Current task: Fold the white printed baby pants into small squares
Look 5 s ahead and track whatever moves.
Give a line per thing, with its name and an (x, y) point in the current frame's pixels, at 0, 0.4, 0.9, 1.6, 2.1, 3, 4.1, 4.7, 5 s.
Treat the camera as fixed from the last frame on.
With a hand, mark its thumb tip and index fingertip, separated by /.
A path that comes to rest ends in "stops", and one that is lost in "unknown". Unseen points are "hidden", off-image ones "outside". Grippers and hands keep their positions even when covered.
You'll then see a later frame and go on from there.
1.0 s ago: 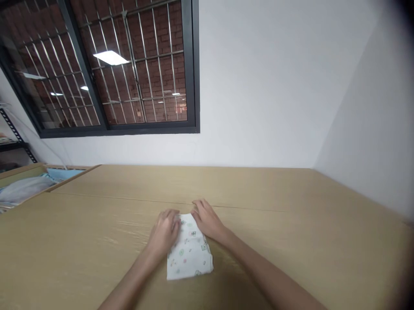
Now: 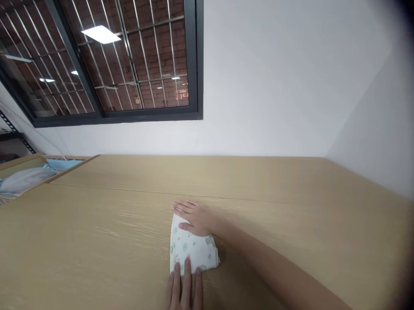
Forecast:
white printed baby pants: (192, 244) (193, 243) (191, 229) (190, 218) (190, 214) (190, 217) (195, 224) (194, 215) (193, 222)
left hand: (201, 289)/(198, 270) (181, 272)/(189, 269) (180, 248)/(180, 246) (176, 215)/(178, 206) (198, 235)/(200, 212) (192, 235)/(187, 211) (184, 231)/(185, 220) (209, 268)/(215, 243) (207, 274)/(209, 234)
right hand: (180, 227)/(172, 210) (187, 219)/(182, 211) (207, 242)/(206, 244) (200, 205)/(199, 200) (183, 227)/(180, 208) (195, 231)/(190, 212) (204, 197)/(205, 193) (189, 236)/(177, 229) (198, 216)/(190, 204)

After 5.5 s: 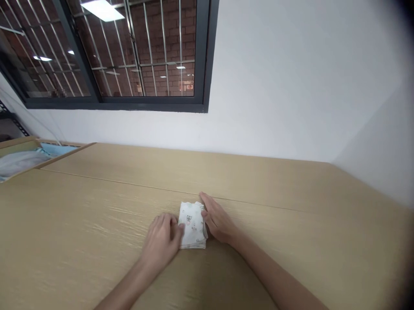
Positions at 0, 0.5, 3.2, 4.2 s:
white printed baby pants: hidden hidden (158, 262) (181, 219)
left hand: (181, 224)/(177, 226) (182, 227)/(178, 234) (97, 251)/(105, 252) (158, 189)/(160, 190)
right hand: (203, 211)/(199, 194) (201, 217)/(198, 211) (210, 228)/(199, 233) (206, 189)/(201, 190)

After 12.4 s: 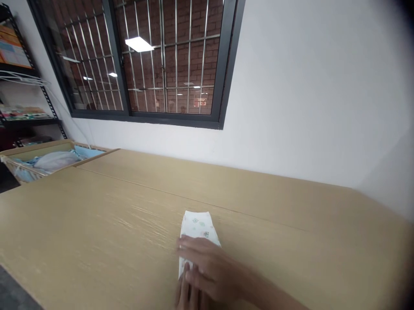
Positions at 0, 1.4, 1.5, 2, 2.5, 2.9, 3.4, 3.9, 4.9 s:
white printed baby pants: (199, 239) (199, 250) (200, 251) (200, 244) (198, 232) (197, 223) (198, 222) (196, 224) (200, 221)
right hand: (190, 277)/(176, 253) (197, 233)/(190, 214) (199, 234)/(192, 217) (219, 295)/(205, 250) (215, 238)/(209, 240) (209, 217)/(208, 218) (201, 218)/(199, 203) (198, 228)/(196, 211) (211, 227)/(204, 214)

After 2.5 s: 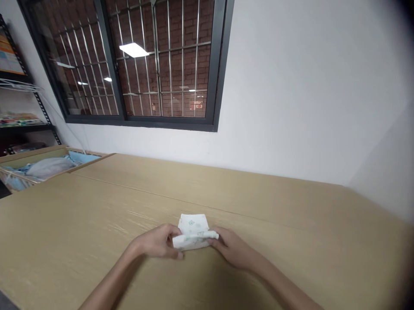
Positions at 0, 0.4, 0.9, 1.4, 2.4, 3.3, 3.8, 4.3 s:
white printed baby pants: (194, 234) (193, 225) (195, 224) (193, 226) (196, 223) (203, 241) (202, 231) (200, 239)
left hand: (183, 259)/(183, 249) (182, 223)/(179, 225) (193, 228)/(192, 209) (199, 244)/(189, 217) (182, 231)/(192, 223) (194, 252)/(196, 239) (216, 297)/(225, 268) (218, 304)/(217, 266)
right hand: (210, 239)/(205, 241) (205, 218)/(204, 220) (197, 219)/(195, 204) (195, 230)/(192, 213) (207, 228)/(200, 216) (207, 220)/(207, 214) (190, 263)/(175, 247) (203, 228)/(194, 216)

